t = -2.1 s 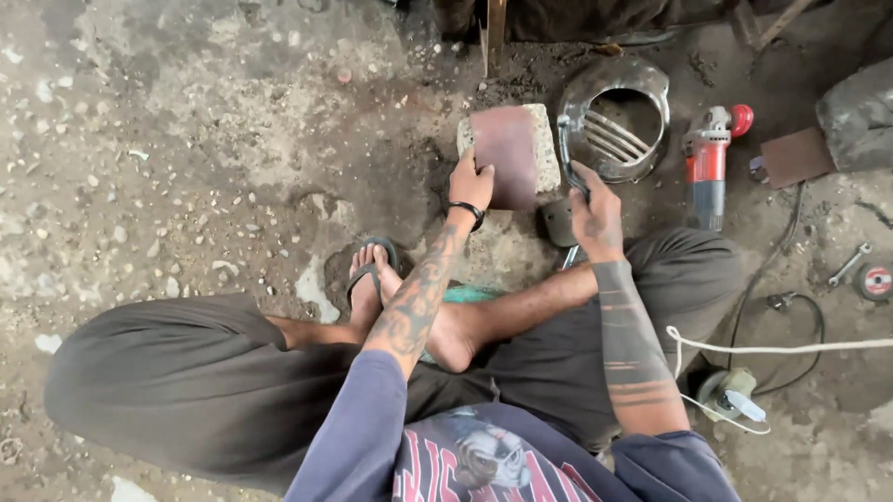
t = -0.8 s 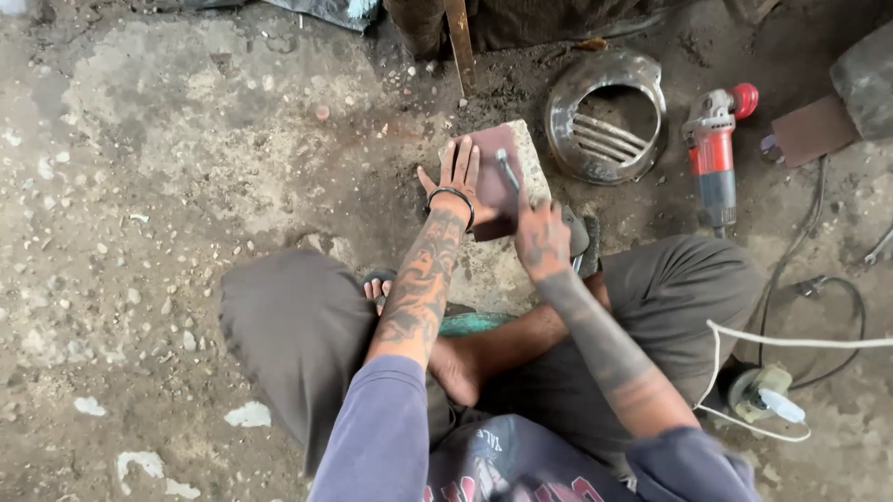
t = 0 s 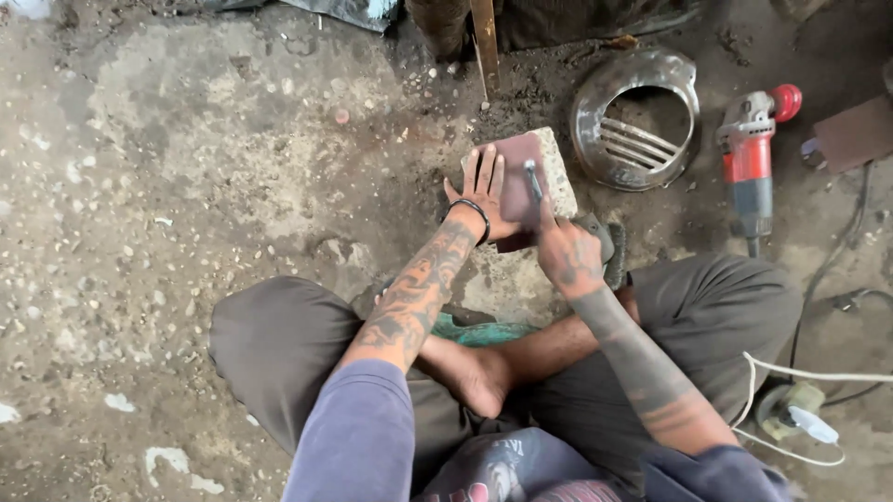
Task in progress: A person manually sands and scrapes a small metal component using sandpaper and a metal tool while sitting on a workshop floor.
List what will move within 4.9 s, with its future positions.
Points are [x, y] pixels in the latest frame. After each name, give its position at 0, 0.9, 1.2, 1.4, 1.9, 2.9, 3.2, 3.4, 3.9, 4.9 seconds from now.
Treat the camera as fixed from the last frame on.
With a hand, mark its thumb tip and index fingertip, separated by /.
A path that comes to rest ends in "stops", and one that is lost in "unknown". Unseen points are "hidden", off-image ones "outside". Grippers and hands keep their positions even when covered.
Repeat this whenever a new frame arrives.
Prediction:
curved metal lever: [537, 192] [540, 172] [531, 202] [544, 182] [523, 213] [537, 176] [533, 172] [525, 209] [534, 176] [528, 206]
right hand: [548, 233]/[548, 198] [534, 208]/[530, 168] [525, 233]/[519, 199] [536, 209]/[535, 177] [523, 245]/[516, 211] [529, 205]/[527, 168] [535, 194]/[529, 159] [531, 234]/[524, 201] [533, 198]/[524, 163] [531, 236]/[524, 201]

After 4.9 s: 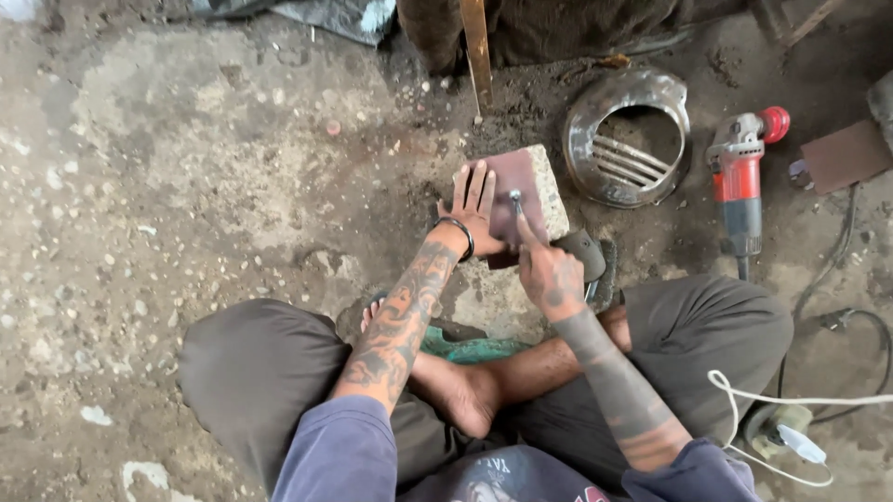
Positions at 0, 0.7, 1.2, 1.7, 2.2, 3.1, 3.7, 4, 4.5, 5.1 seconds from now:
curved metal lever: [522, 222] [522, 216] [527, 184] [527, 187] [521, 218] [530, 188] [517, 215] [523, 185] [523, 234] [569, 266]
left hand: [507, 244]/[493, 174] [505, 242]/[494, 173] [500, 243]/[493, 176] [501, 242]/[493, 175] [508, 245]/[497, 177] [501, 238]/[493, 173] [498, 238]/[494, 172] [496, 235]/[494, 170] [515, 242]/[497, 171] [526, 217]/[508, 167]
right hand: [524, 252]/[518, 217] [525, 248]/[520, 213] [518, 214]/[513, 178] [521, 219]/[516, 186] [525, 249]/[519, 218] [523, 214]/[519, 184] [514, 244]/[507, 209] [523, 212]/[516, 176] [528, 265]/[520, 227] [578, 259]/[565, 234]

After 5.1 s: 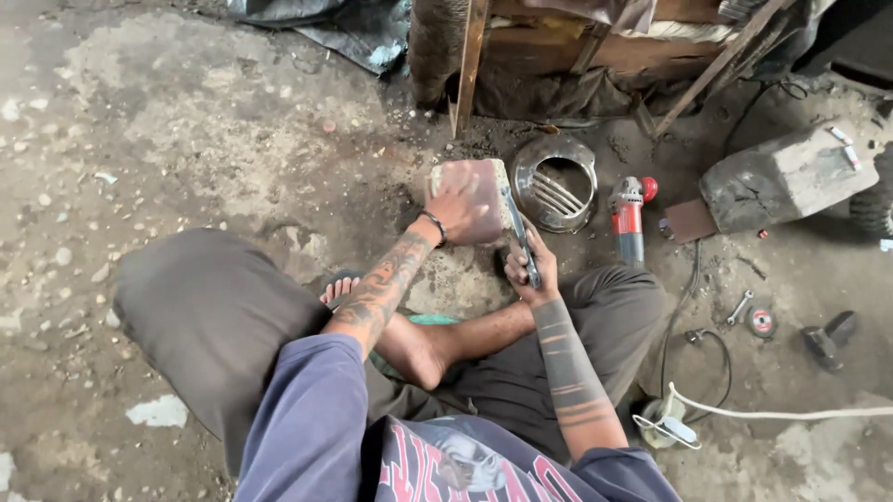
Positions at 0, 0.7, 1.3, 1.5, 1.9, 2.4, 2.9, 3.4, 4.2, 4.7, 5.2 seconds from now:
reddish-brown sandpaper sheet: [474, 199] [464, 200] [472, 200] [467, 199] [493, 171] [489, 171] [486, 172] [466, 186] [469, 189] [471, 183] [461, 201]
curved metal lever: [520, 237] [481, 226] [510, 215] [500, 204] [496, 181] [506, 178] [498, 180] [522, 191] [492, 219] [490, 210] [495, 216]
left hand: [488, 206]/[478, 171] [487, 187]/[490, 180] [461, 182]/[442, 158] [459, 177]/[445, 159] [487, 154]/[491, 153] [470, 155]/[479, 148] [469, 157]/[475, 156] [446, 161]/[450, 150] [452, 153]/[452, 141] [467, 187]/[443, 174] [448, 219]/[435, 202]
right hand: [528, 230]/[519, 212] [488, 227]/[482, 234] [486, 222]/[490, 216] [484, 218]/[492, 214] [511, 193]/[501, 200] [503, 203]/[501, 214] [492, 209]/[498, 218] [512, 215]/[523, 215] [487, 245]/[499, 249] [481, 237]/[492, 234] [492, 242]/[500, 244]

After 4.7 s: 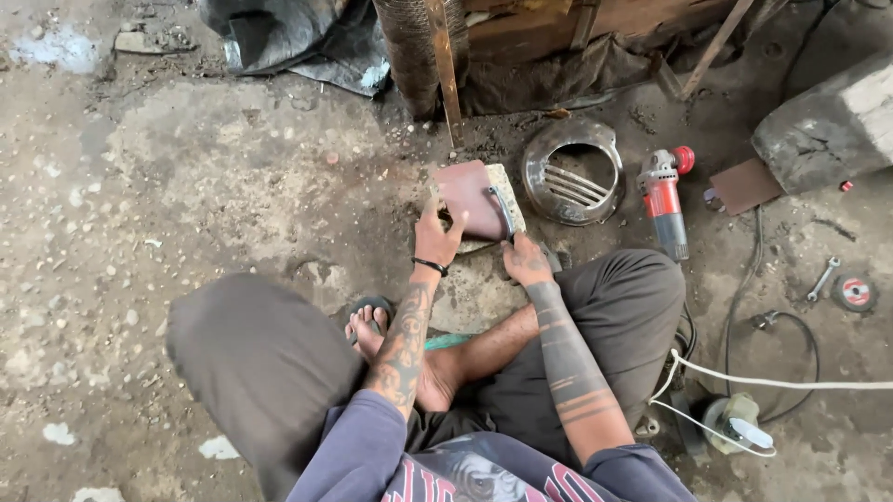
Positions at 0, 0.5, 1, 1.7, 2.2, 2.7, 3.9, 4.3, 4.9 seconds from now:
reddish-brown sandpaper sheet: [470, 199] [469, 215] [465, 215] [470, 216] [473, 215] [472, 217] [468, 212] [473, 217] [476, 218]
curved metal lever: [505, 216] [507, 225] [495, 245] [536, 234] [510, 253] [634, 303] [521, 233] [545, 239] [499, 256]
left hand: [465, 207]/[440, 194] [458, 237]/[443, 220] [462, 226]/[451, 197] [463, 230]/[437, 205] [466, 228]/[441, 205] [458, 229]/[439, 213] [455, 222]/[426, 210] [450, 224]/[438, 219] [451, 222]/[438, 218]
right hand: [498, 247]/[512, 241] [507, 254]/[518, 253] [500, 276]/[507, 273] [516, 259]/[516, 263] [510, 289]/[524, 286] [597, 321]/[587, 320] [500, 277]/[501, 260] [519, 274]/[520, 265] [498, 295]/[504, 297]

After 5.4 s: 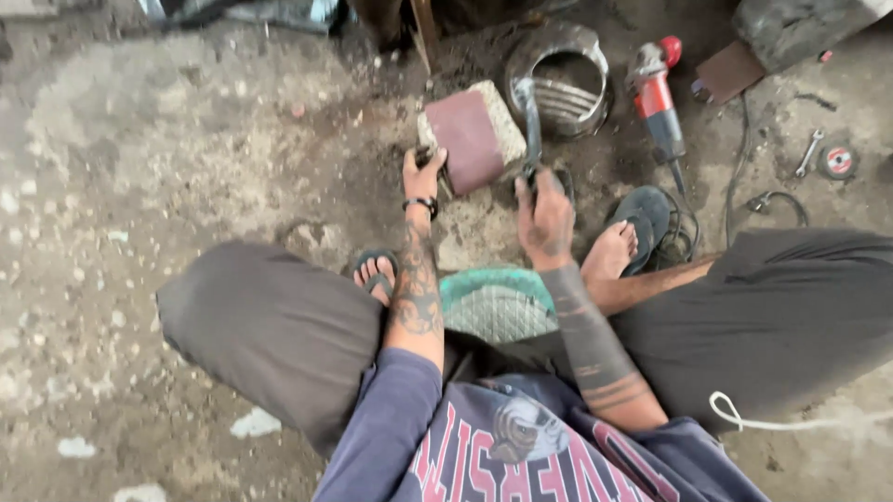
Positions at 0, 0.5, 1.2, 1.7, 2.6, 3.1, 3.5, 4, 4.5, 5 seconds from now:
curved metal lever: [533, 131] [498, 152] [496, 154] [503, 184] [505, 185] [538, 146] [509, 153] [491, 166] [497, 166] [499, 183]
left hand: [446, 142]/[413, 145] [447, 149]/[431, 148] [444, 149]/[429, 150] [443, 147]/[427, 148] [444, 147]/[425, 148] [466, 143]/[449, 114] [475, 126]/[459, 99] [467, 108]/[460, 77] stops
right hand: [520, 180]/[526, 182] [506, 197]/[515, 200] [500, 193]/[514, 195] [507, 229]/[518, 225] [508, 228]/[520, 220] [515, 185]/[514, 196] [495, 190]/[507, 179] [487, 199]/[488, 204] [494, 189]/[488, 187] [498, 200]/[493, 203]

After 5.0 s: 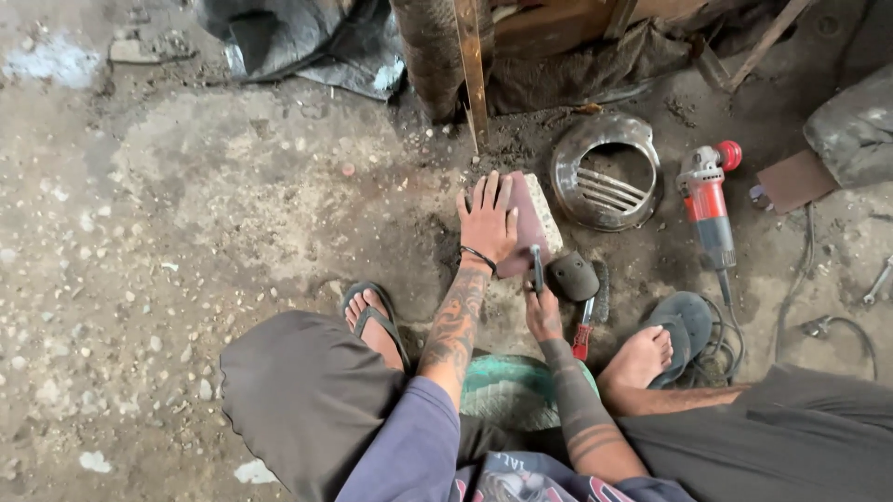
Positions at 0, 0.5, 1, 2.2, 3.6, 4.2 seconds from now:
curved metal lever: [537, 271] [530, 258] [533, 256] [535, 250] [536, 271] [534, 270]

